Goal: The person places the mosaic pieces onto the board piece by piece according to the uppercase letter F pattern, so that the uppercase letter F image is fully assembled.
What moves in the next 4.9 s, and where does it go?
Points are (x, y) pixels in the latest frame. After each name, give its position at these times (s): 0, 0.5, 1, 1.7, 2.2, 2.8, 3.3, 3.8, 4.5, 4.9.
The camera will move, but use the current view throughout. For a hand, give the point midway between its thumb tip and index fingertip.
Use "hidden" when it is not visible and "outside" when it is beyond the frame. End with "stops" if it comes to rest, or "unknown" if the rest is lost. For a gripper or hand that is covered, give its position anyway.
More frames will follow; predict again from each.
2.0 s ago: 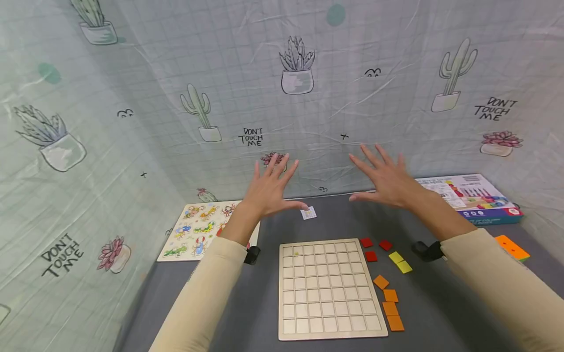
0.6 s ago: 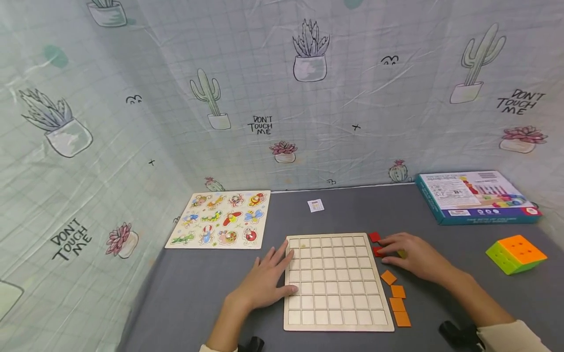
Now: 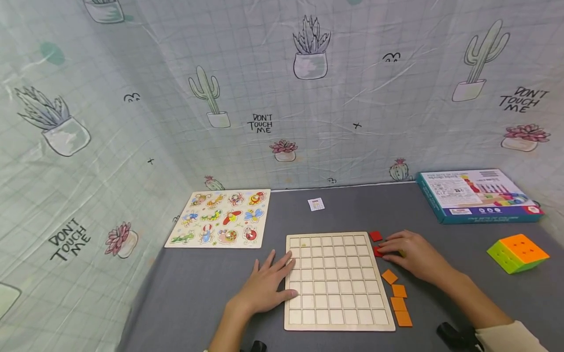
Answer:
red square tile: (377, 251) (377, 251) (375, 240) (340, 239) (320, 246) (316, 251) stops
right hand: (380, 256) (378, 255) (376, 245) (342, 243) (321, 248) (316, 254) (314, 256) (315, 256) (346, 234) (378, 230)

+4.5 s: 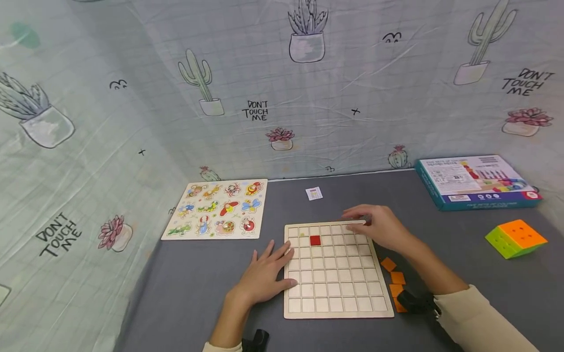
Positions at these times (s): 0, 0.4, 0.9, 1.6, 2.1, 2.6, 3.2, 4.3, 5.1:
red square tile: (374, 224) (374, 224) (374, 224) (372, 224) (371, 223) (349, 228) (325, 239) stops
right hand: (345, 223) (377, 218) (375, 230) (376, 227) (373, 223) (351, 231) (326, 241) (325, 242) (335, 236)

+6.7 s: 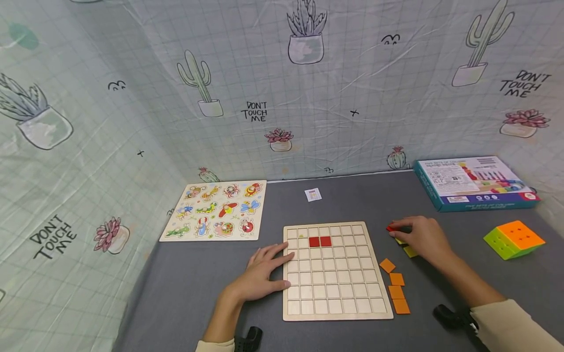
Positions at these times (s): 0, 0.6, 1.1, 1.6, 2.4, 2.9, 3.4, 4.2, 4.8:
red square tile: (390, 229) (391, 230) (383, 223) (364, 231) (342, 239) (337, 240) stops
right hand: (389, 232) (390, 232) (382, 224) (363, 234) (341, 240) (335, 241) (334, 242) (334, 242) (347, 239)

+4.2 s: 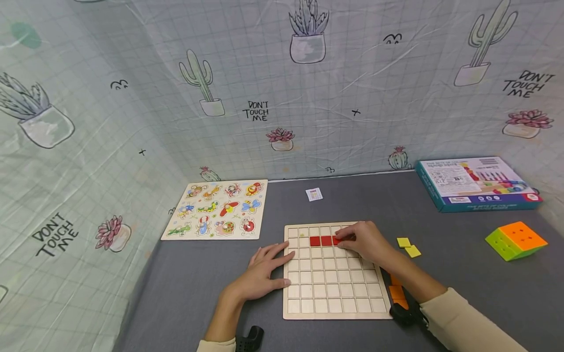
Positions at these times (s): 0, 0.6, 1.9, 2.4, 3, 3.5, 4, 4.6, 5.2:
orange square tile: (388, 266) (388, 266) (387, 268) (388, 266) (386, 255) (360, 252) (331, 250) (316, 252) (314, 252)
right hand: (335, 242) (347, 239) (384, 268) (387, 268) (385, 259) (360, 253) (329, 252) (314, 254) (313, 255)

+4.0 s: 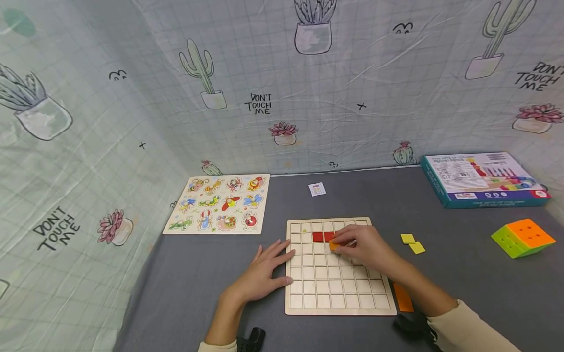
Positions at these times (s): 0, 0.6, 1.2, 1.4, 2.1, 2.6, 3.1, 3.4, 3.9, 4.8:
orange square tile: (334, 246) (319, 248) stops
right hand: (332, 248) (317, 249) (316, 250) (316, 251) (316, 252) (317, 254) (334, 251) (367, 250) (399, 276) (399, 285)

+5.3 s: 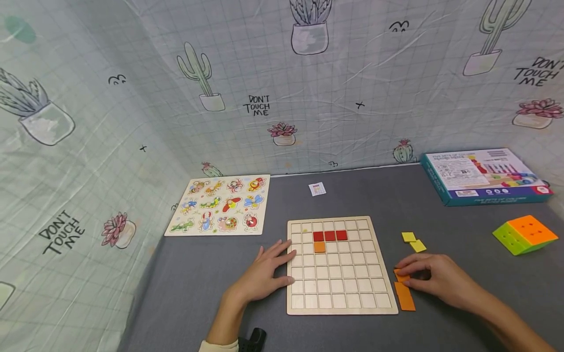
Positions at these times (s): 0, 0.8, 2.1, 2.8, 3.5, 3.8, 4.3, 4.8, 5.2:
orange square tile: (401, 275) (366, 248) (319, 259) stops
right hand: (397, 282) (364, 254) (317, 262) (318, 263) (335, 256) (366, 256) (393, 284) (398, 297) (397, 298)

